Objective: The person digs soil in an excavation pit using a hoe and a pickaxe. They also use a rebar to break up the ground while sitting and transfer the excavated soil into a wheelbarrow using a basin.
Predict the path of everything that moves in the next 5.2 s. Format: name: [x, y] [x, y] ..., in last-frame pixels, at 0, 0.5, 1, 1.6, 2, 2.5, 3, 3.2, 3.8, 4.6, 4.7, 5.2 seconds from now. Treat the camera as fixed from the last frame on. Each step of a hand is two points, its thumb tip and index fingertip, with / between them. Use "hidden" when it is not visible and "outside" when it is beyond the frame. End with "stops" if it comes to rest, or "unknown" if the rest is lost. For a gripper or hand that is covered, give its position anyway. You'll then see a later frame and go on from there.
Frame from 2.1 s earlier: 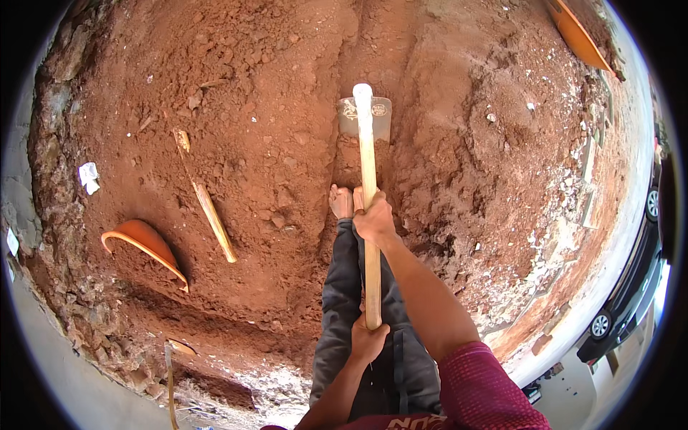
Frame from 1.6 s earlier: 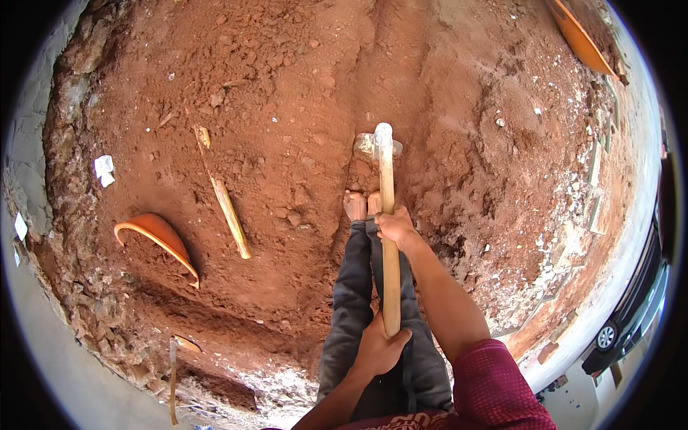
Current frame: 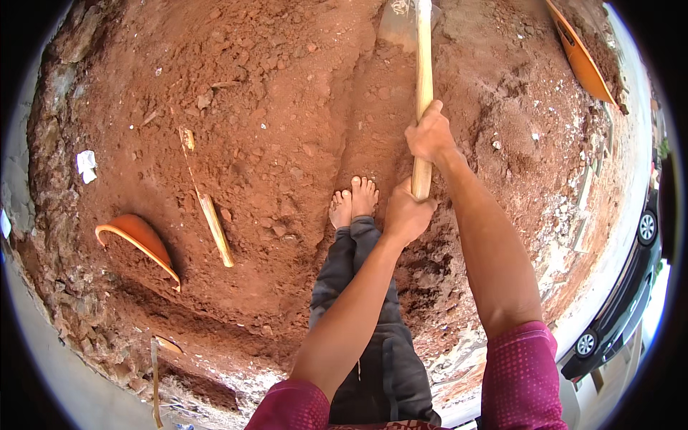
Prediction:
hoe with wooden handle: [425, 81] [423, 127] [425, 119] [430, 87] [418, 131] [430, 132] [430, 77] [422, 114] [392, 194] [389, 223] [354, 236] [348, 190]
left hand: [431, 201]/[427, 187] [423, 263]/[415, 250] [442, 255]/[439, 239] [447, 215]/[439, 207] [424, 270]/[416, 258] [445, 274]/[440, 256] [436, 209]/[430, 194] [428, 251]/[421, 237] [393, 330]/[388, 321] [381, 370]/[373, 359] [313, 409]/[305, 392] [306, 363]/[299, 350]
right hand: [416, 120]/[432, 112] [409, 184]/[428, 171] [417, 149]/[425, 143] [419, 101]/[431, 103] [408, 161]/[425, 154] [422, 165]/[433, 161] [417, 95]/[431, 98] [411, 142]/[424, 138] [380, 239]/[396, 232] [366, 238]/[374, 226] [319, 266]/[325, 253] [307, 247]/[322, 243]

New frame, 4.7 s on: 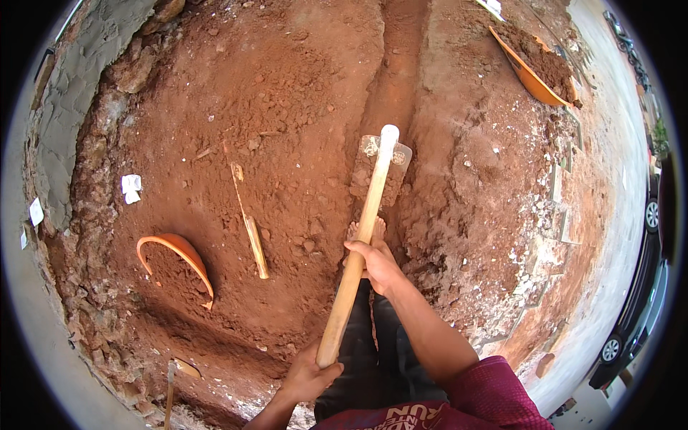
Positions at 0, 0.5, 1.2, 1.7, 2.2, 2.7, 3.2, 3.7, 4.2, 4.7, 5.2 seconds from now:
hoe with wooden handle: [368, 220] [364, 201] [396, 203] [378, 252] [365, 260] [273, 281] [458, 217] [523, 271] [517, 278] [524, 287] [542, 281]
left hand: [341, 366]/[335, 352] [333, 347]/[327, 336] [399, 300]/[395, 294] [392, 341]/[389, 341] [364, 370]/[358, 368] [277, 404]/[266, 397] [338, 415]/[314, 398] [360, 215]/[342, 199] [428, 10]/[411, 9] outside outside
right hand: [346, 242]/[349, 240] [337, 237]/[346, 236] [386, 256]/[398, 252] [373, 306]/[384, 299] [350, 321]/[353, 315] [251, 353]/[258, 344] [508, 214]/[502, 215] [555, 258]/[550, 264] [566, 270]/[558, 263] [603, 327]/[582, 328] [630, 280]/[624, 306]

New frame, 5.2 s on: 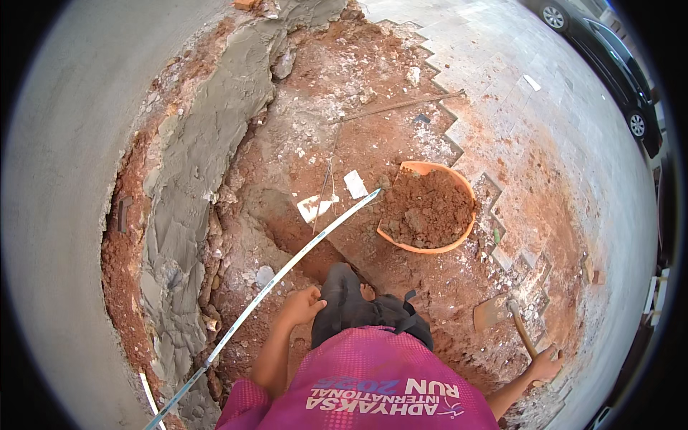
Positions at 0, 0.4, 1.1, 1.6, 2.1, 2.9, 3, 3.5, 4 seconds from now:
thick ribbed steel rebar: [402, 104] [402, 104] [402, 104] hidden hidden [352, 118] [356, 113] [368, 100] [332, 121]
left hand: [321, 301]/[313, 296] [267, 256]/[261, 255] [284, 255]/[279, 256] [322, 243]/[314, 252] [316, 245]/[310, 254] [325, 248]/[319, 256] [324, 244]/[318, 253] [320, 238]/[313, 244] [312, 148]/[301, 144]
right hand: [554, 345]/[559, 351] [529, 277]/[529, 279] [457, 164]/[460, 167] [346, 156]/[349, 154] [329, 212]/[331, 210] [355, 113]/[357, 115] [362, 106]/[365, 108] [364, 95]/[366, 99] [332, 109]/[339, 112]

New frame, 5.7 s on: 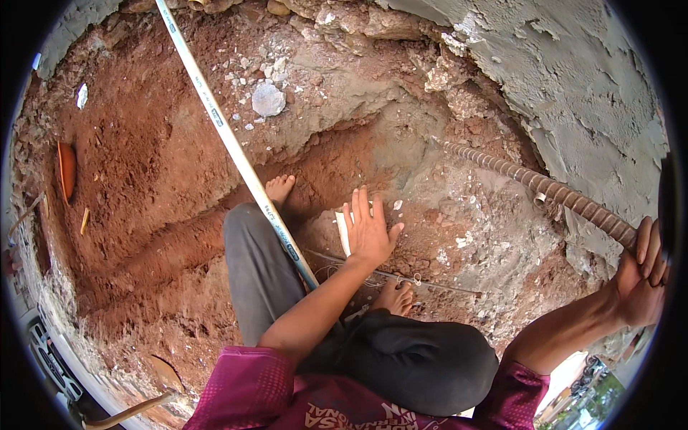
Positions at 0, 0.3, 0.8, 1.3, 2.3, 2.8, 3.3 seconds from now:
thick ribbed steel rebar: [570, 199] [543, 147] [540, 248] [559, 144] [563, 196] [541, 150] [527, 214]
left hand: [404, 221]/[381, 192] [389, 228]/[366, 205] stops

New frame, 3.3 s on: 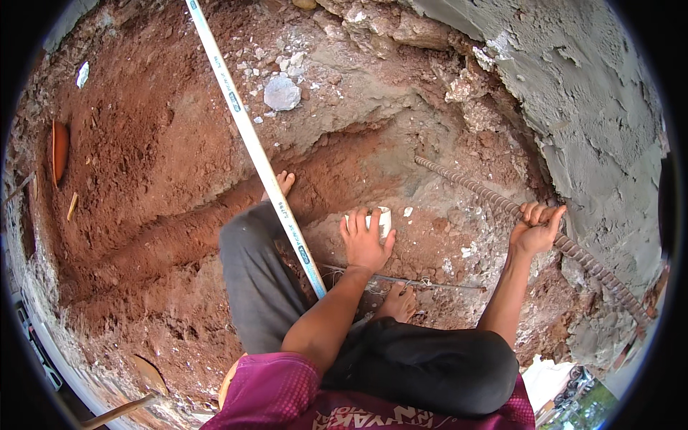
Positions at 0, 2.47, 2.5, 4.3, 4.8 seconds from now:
thick ribbed steel rebar: [534, 225] [558, 240] [548, 254] [544, 196] [531, 212]
left hand: [393, 233]/[378, 211] [390, 233]/[374, 211] [391, 233]/[375, 210] [531, 203]/[523, 196] [496, 204]/[497, 197]
right hand: [565, 209]/[545, 219] [609, 236]/[572, 237] [600, 255]/[563, 252] unknown

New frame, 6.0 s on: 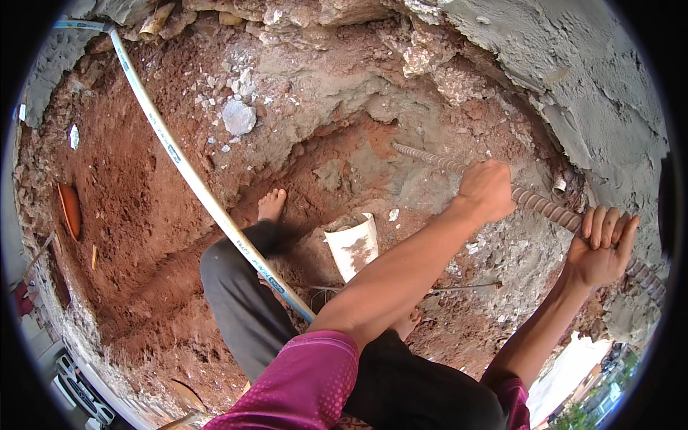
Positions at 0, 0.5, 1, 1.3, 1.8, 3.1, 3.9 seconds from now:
thick ribbed steel rebar: [532, 201] [525, 248] [539, 246] [504, 243] [532, 261] [502, 258] [470, 264]
left hand: [498, 196]/[498, 186] [482, 244]/[490, 229] [509, 240]/[519, 227] [467, 222]/[477, 215] [515, 225]/[510, 228] [475, 224]/[473, 221] [448, 229]/[445, 232]
right hand: [636, 219]/[617, 240] [643, 291]/[618, 305] unknown

